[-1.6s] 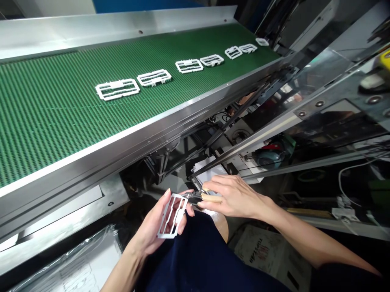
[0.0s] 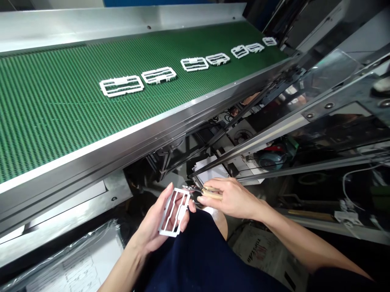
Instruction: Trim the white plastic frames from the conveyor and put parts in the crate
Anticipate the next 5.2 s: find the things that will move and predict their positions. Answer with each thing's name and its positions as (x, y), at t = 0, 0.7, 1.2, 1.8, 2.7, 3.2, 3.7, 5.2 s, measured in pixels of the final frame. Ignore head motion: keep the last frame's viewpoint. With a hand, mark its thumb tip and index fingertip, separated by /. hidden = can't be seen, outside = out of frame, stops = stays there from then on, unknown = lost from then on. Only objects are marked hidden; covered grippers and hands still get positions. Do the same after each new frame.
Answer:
wooden-handled cutters: (206, 192) (208, 189) (207, 182) (201, 183) (197, 185) (198, 192) (197, 193) (200, 194)
white plastic frame: (174, 213) (178, 208) (179, 202) (179, 203) (169, 208) (169, 211) stops
left hand: (174, 186)/(192, 196) (179, 192)/(191, 191) (191, 209)/(188, 185) (193, 210)/(190, 186) (164, 185)/(183, 186) (166, 189)/(185, 188) (165, 190)/(185, 191) (168, 190)/(190, 204)
right hand: (201, 198)/(213, 199) (205, 195)/(208, 186) (200, 194)/(204, 193) (192, 196)/(194, 193) (199, 189)/(197, 184) (201, 193)/(202, 189) (202, 192)/(202, 190) (207, 195)/(203, 190)

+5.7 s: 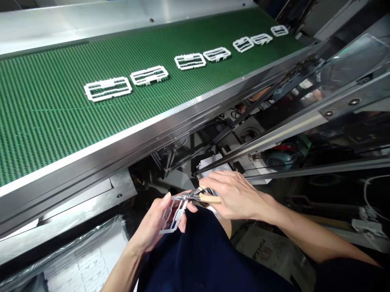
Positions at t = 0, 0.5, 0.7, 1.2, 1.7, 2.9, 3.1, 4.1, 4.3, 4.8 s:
wooden-handled cutters: (204, 195) (203, 197) (203, 197) (205, 201) (206, 205) (204, 199) (210, 183) (181, 190) (193, 178) (216, 145)
white plastic frame: (174, 214) (174, 216) (173, 216) (172, 201) (174, 201) (169, 199) (160, 200) (166, 186) (172, 187) (167, 187)
left hand: (173, 192)/(193, 197) (174, 193)/(195, 202) (171, 191)/(194, 201) (187, 206)/(175, 185) (186, 205)/(176, 187) (181, 202)/(169, 185) (156, 181)/(170, 175) (161, 173)/(161, 175) (155, 170)/(165, 172) (151, 175)/(156, 176)
right hand: (210, 198)/(207, 192) (211, 197)/(211, 195) (210, 198)/(211, 197) (209, 209)/(206, 201) (211, 211)/(208, 203) (204, 204)/(210, 206) (203, 187)/(209, 187) (171, 201)/(178, 193) (179, 191)/(185, 188) (199, 156)/(203, 159)

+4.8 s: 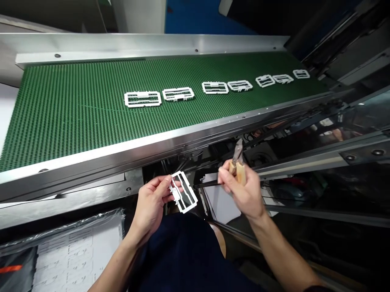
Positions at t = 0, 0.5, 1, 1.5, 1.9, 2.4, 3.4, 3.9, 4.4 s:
wooden-handled cutters: (238, 165) (133, 85) (159, 158) (195, 187) (192, 193) (195, 232) (192, 233) (210, 206) (199, 220)
white plastic frame: (183, 192) (149, 218) (109, 226) (150, 209) (152, 212) (153, 240) (159, 236) (158, 249) (164, 243)
white plastic frame: (143, 99) (141, 102) (151, 189) (183, 209) (178, 215) (168, 263) (171, 265) (169, 244) (168, 243)
left hand: (172, 178)/(174, 179) (153, 195)/(159, 187) (114, 199)/(124, 188) (167, 200)/(167, 207) (167, 203)/(167, 208) (168, 237)/(160, 249) (167, 238)/(162, 246) (168, 217)/(177, 218) (169, 210)/(183, 217)
right hand: (222, 171)/(223, 174) (148, 105)/(144, 91) (149, 180)/(157, 170) (184, 211)/(193, 199) (185, 218)/(190, 206) (197, 236)/(196, 233) (208, 227)/(209, 230) (206, 212)/(218, 214) (199, 222)/(203, 217)

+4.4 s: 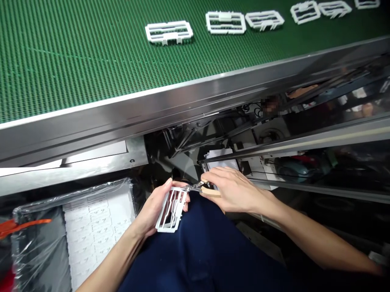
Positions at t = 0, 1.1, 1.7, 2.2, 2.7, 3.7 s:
wooden-handled cutters: (205, 190) (205, 176) (171, 191) (149, 208) (142, 209) (108, 142)
white plastic frame: (169, 209) (165, 194) (153, 201) hidden hidden hidden
white plastic frame: (172, 209) (166, 193) (154, 200) hidden hidden hidden
left hand: (172, 179)/(188, 187) (163, 169)/(175, 170) (148, 182)/(153, 181) (116, 240)/(116, 242) (124, 236)/(118, 239) (123, 225)/(124, 228)
right hand: (205, 192)/(209, 187) (197, 185)/(201, 186) (162, 204)/(169, 200) (144, 216)/(152, 211) (136, 217)/(145, 212) (102, 149)/(110, 139)

